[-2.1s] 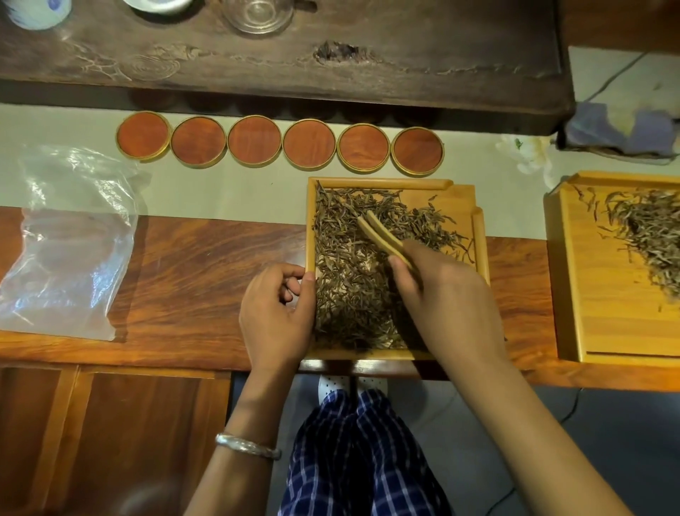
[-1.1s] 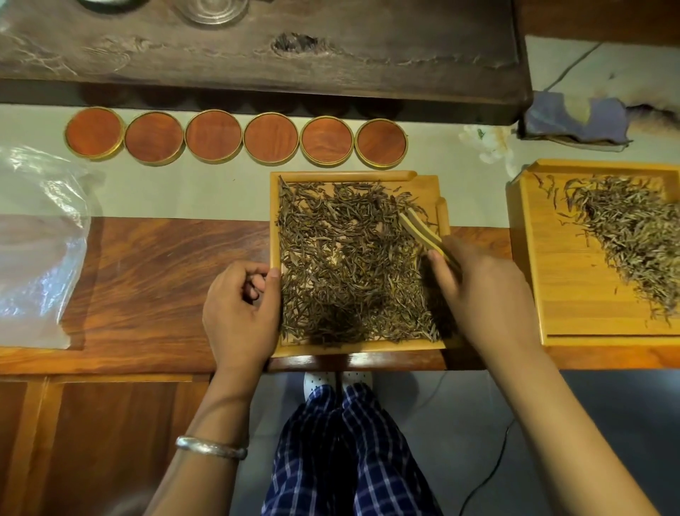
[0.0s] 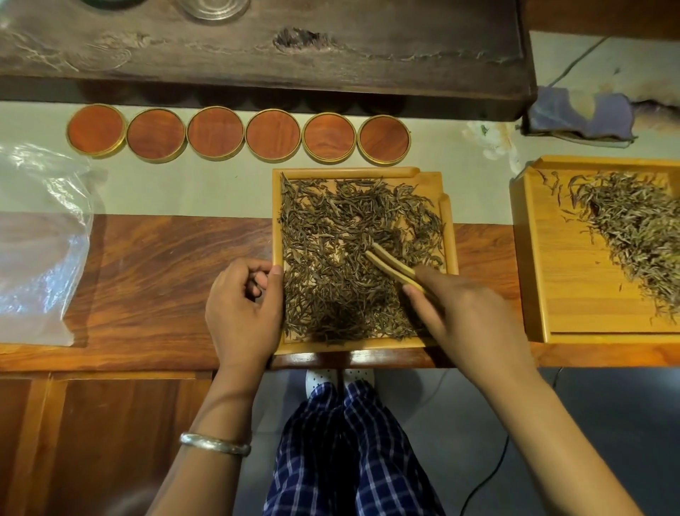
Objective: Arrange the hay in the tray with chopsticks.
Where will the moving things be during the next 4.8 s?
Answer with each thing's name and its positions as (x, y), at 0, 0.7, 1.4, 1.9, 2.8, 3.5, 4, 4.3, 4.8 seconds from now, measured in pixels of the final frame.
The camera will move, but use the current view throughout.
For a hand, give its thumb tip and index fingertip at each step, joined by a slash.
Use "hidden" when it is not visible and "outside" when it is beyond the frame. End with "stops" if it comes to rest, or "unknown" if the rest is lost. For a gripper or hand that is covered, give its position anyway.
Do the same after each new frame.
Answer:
bamboo tongs: (402, 272) (410, 222) (393, 263) (398, 277) (432, 286) (407, 319) (419, 304) (372, 318) (375, 332)
right hand: (406, 289)/(408, 270) (410, 230)/(415, 222) (397, 277)/(398, 263) (404, 296)/(410, 278) (439, 315)/(442, 293) (412, 347)/(417, 328) (423, 330)/(431, 313) (378, 344)/(383, 322) (379, 361)/(386, 337)

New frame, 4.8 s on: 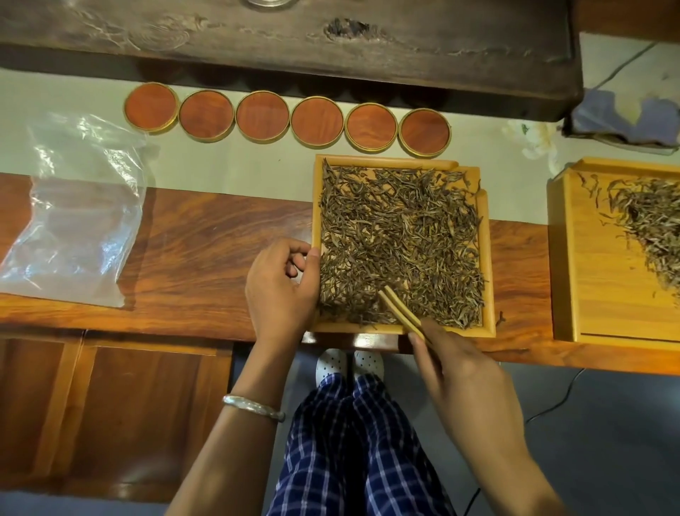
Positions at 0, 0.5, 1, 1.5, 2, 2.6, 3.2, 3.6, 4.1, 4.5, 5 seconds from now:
bamboo tongs: (408, 317) (356, 323) (415, 280) (461, 267) (482, 262) (482, 233) (508, 67) (501, 55) (503, 60) (505, 68) (505, 68)
left hand: (312, 249)/(313, 257) (309, 250)/(310, 259) (309, 251)/(313, 257) (310, 247)/(312, 257) (309, 248)/(311, 258) (308, 250)/(309, 260) (309, 252)/(313, 260) (310, 251)/(312, 259) (311, 250)/(314, 258) (309, 247)/(316, 248) (313, 240)/(316, 238)
right hand: (412, 345)/(418, 323) (364, 351)/(371, 330) (420, 301)/(425, 287) (463, 291)/(471, 276) (485, 285)/(489, 272) (484, 250)/(486, 246) (511, 82)/(511, 95) (501, 61)/(511, 69) (523, 45)/(539, 56) (508, 254)/(503, 252) (486, 249)/(484, 248)

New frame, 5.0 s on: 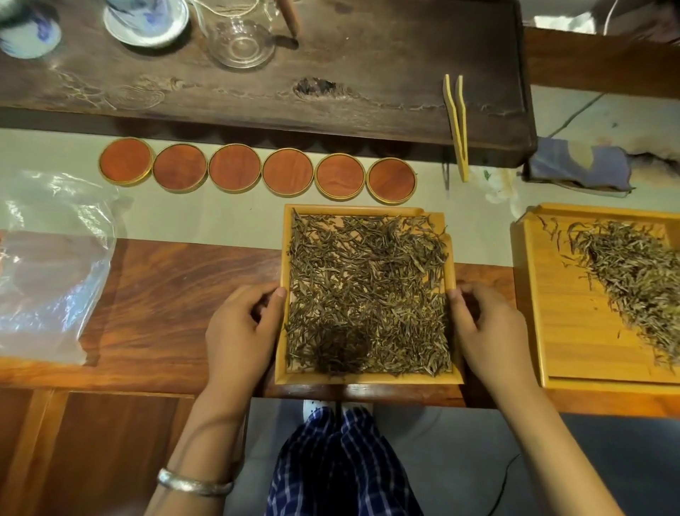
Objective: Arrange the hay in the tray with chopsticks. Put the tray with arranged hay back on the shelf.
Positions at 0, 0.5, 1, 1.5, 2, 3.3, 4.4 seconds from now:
square wooden tray of hay-like tea leaves: (368, 294) (353, 290) (213, 278) hidden hidden hidden hidden
left hand: (281, 290)/(286, 286) (260, 295)/(266, 290) (75, 292)/(68, 284) unknown
right hand: (452, 294)/(452, 292) (441, 284)/(441, 286) (371, 229)/(366, 240) unknown

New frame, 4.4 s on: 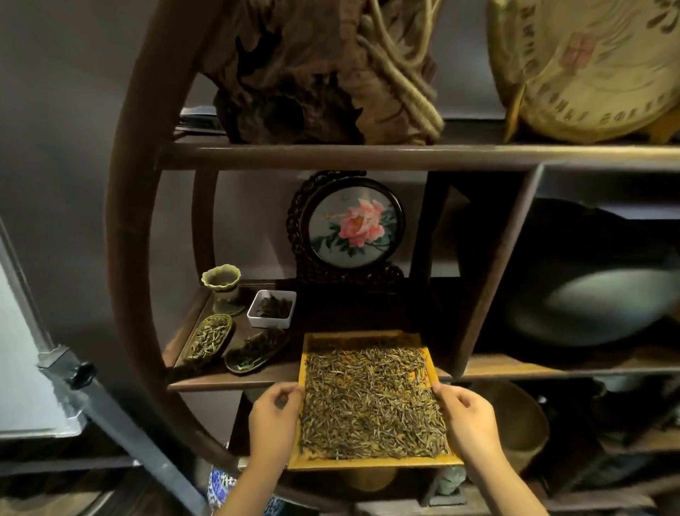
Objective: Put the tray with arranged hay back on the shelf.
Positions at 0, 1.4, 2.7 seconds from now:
square wooden tray of hay-like tea leaves: (370, 398) (368, 373) (364, 334)
left hand: (299, 389)/(304, 392) (323, 450)/(306, 409) (318, 384)/(304, 384)
right hand: (436, 385)/(427, 394) (432, 431)/(430, 402) (414, 383)/(424, 370)

